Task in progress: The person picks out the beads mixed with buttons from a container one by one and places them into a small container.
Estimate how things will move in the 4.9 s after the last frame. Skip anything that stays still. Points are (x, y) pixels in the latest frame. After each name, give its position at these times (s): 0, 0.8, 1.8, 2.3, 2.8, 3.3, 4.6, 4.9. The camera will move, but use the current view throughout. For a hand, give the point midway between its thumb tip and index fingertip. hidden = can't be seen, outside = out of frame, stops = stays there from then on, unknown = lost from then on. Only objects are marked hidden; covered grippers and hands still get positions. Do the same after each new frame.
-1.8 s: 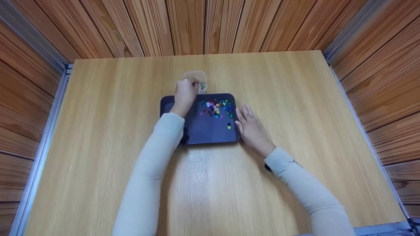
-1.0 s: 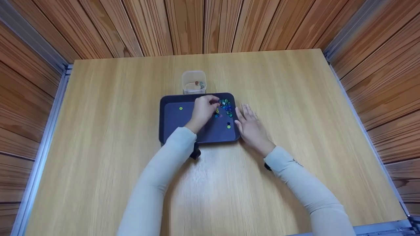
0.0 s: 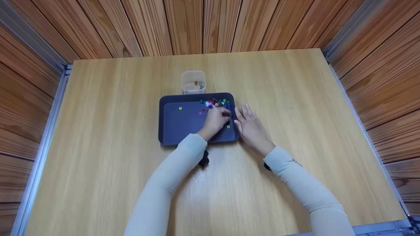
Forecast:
small teal bead: (228, 115) (228, 115) (200, 91) (192, 81) (194, 80) hidden hidden hidden
left hand: (234, 116) (232, 115) (202, 90) (195, 81) (196, 80) (198, 80) (220, 103) (228, 109)

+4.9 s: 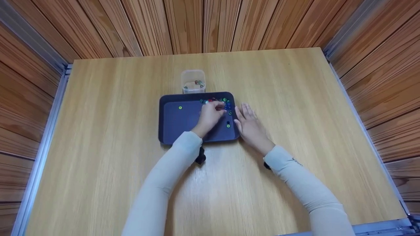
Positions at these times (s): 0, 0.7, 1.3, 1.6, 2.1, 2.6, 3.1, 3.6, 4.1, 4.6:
small green bead: (230, 113) (230, 113) (230, 114) (230, 112) (213, 97) (196, 79) (193, 79) (192, 80) (191, 80) hidden
left hand: (229, 109) (232, 113) (234, 114) (233, 112) (214, 96) (199, 80) (195, 80) (196, 81) (194, 79) (202, 85)

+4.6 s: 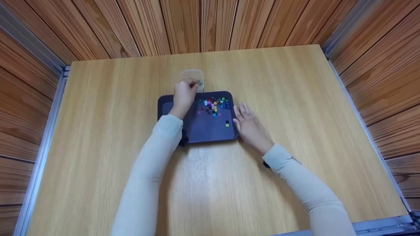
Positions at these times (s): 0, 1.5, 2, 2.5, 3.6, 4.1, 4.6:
small purple bead: hidden (226, 107) (226, 107) (228, 109) (203, 85) (194, 77) (191, 78)
small blue bead: hidden (228, 108) (229, 115) (231, 124) (231, 135) stops
left hand: (200, 84) (228, 106) (231, 108) (233, 109) (205, 84) (198, 78) (194, 79)

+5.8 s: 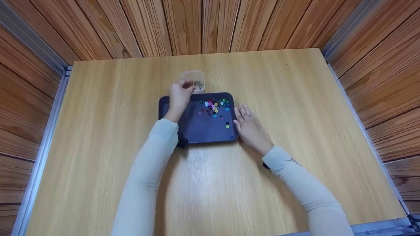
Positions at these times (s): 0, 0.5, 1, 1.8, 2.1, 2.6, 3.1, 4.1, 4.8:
small blue bead: (232, 138) (232, 138) (232, 138) (232, 138) (232, 136) (232, 136) (224, 117) (194, 80) (194, 81)
left hand: (198, 85) (206, 92) (218, 106) (238, 134) (237, 136) (236, 136) (227, 118) (196, 81) (197, 83)

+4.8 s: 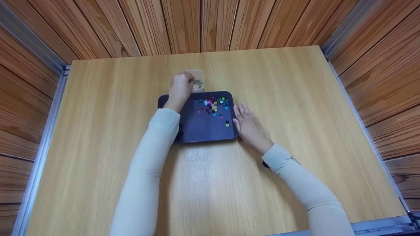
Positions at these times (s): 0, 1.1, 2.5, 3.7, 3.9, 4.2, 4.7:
small dark green bead: (219, 100) (219, 100) (219, 101) (211, 90) (205, 84) (197, 78) (188, 79)
left hand: (196, 81) (211, 85) (223, 103) (212, 90) (206, 85) (198, 78) (192, 79)

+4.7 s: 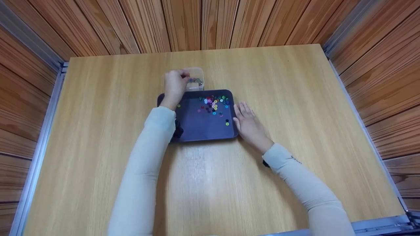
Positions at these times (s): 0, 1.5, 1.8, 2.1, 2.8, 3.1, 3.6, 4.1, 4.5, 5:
small dark red bead: (213, 97) (213, 97) (213, 97) (213, 97) (214, 97) (214, 98) (213, 95) (208, 87) (192, 77) (184, 77)
left hand: (192, 77) (208, 95) (213, 97) (216, 99) (218, 98) (218, 99) (216, 93) (210, 87) (195, 78) (188, 76)

